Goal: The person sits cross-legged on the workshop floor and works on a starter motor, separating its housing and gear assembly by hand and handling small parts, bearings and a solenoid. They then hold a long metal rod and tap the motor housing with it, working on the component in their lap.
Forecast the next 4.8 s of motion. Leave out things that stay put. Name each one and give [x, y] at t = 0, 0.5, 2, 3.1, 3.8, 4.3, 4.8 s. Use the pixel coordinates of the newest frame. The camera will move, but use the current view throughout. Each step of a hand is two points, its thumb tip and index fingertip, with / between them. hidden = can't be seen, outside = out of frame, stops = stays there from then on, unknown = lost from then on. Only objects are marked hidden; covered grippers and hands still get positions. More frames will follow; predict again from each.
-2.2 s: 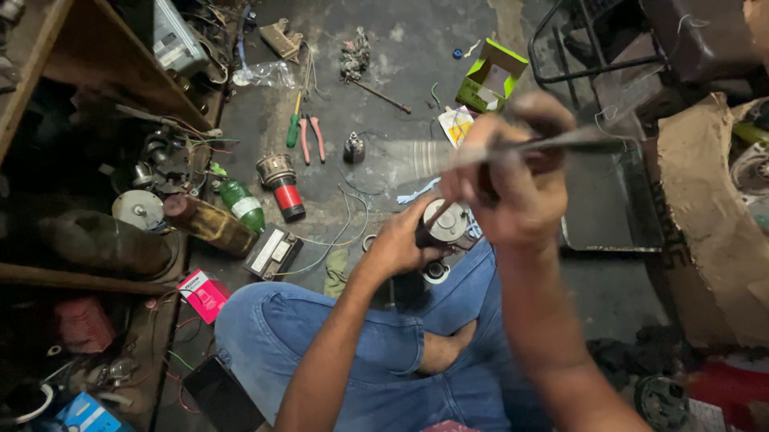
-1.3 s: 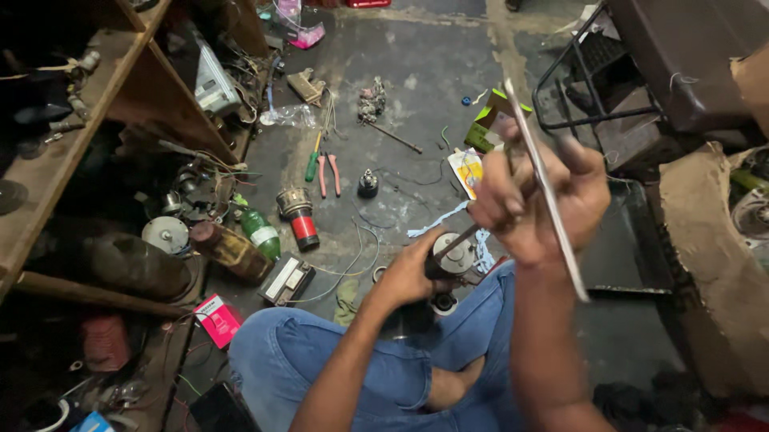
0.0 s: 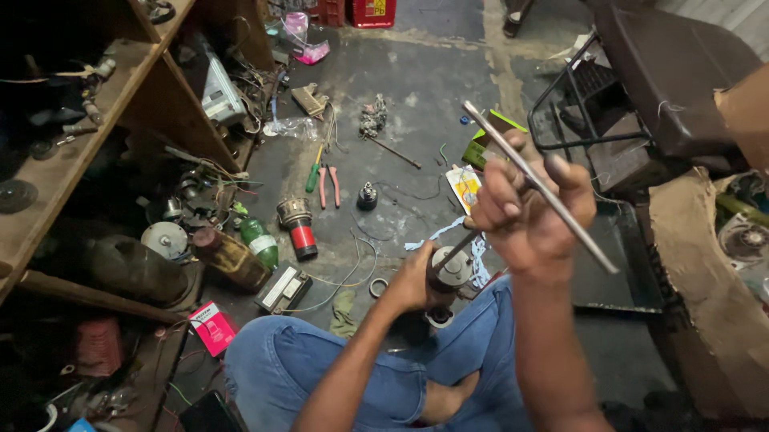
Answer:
metal T-handle socket wrench: [514, 202] [510, 207] [509, 211] [569, 204] [548, 218] [547, 183] [563, 198]
left hand: [453, 295]/[442, 252] [458, 295]/[447, 251] [465, 286]/[433, 253] [463, 292]/[431, 243] [477, 268]/[473, 254] [477, 263]/[475, 249] [493, 256]/[483, 238]
right hand: [557, 166]/[512, 135] [555, 188]/[531, 151] [492, 223]/[481, 206] [583, 161]/[607, 158] [543, 192]/[562, 178] [546, 190]/[523, 171] [540, 201]/[563, 204]

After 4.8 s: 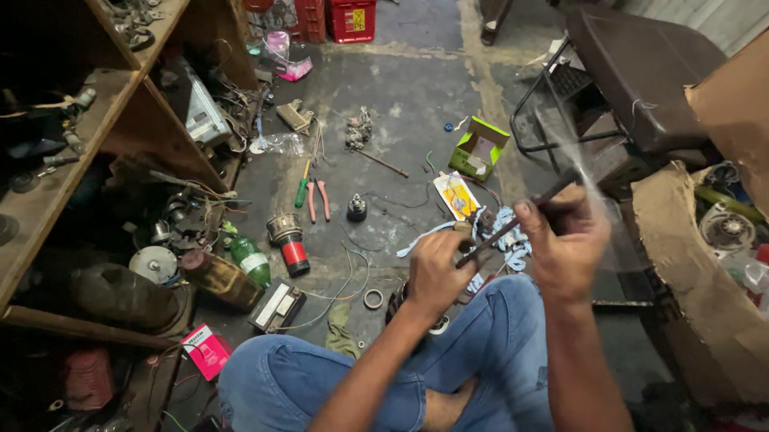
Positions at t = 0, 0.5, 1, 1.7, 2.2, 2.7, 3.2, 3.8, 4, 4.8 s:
metal T-handle socket wrench: [543, 199] [542, 194] [539, 194] [545, 224] [534, 213] [544, 204] [548, 210] [544, 219] [536, 204] [532, 198]
right hand: [521, 203]/[544, 205] [534, 212]/[515, 196] [511, 199]/[539, 205] [597, 219]/[554, 193] [580, 201]/[591, 176] [549, 166]/[559, 139] [575, 181]/[559, 171] [609, 164]/[572, 179] [547, 177]/[547, 162] [537, 186]/[568, 164]

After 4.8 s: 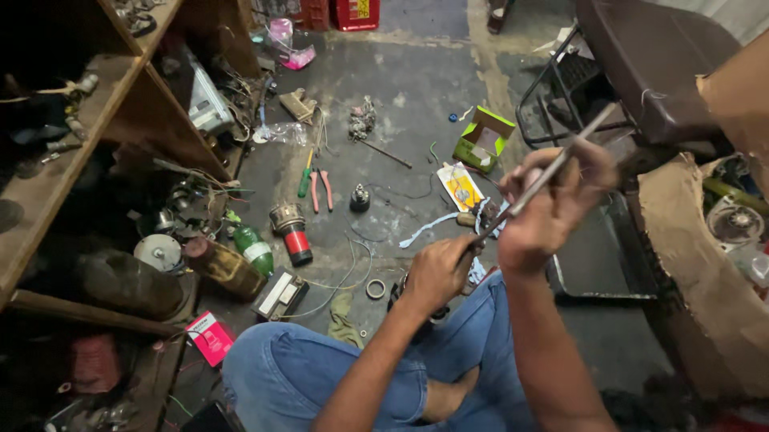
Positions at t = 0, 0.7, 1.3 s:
right hand: [544, 173]/[576, 151] [607, 152]/[571, 127] [538, 171]/[559, 143]

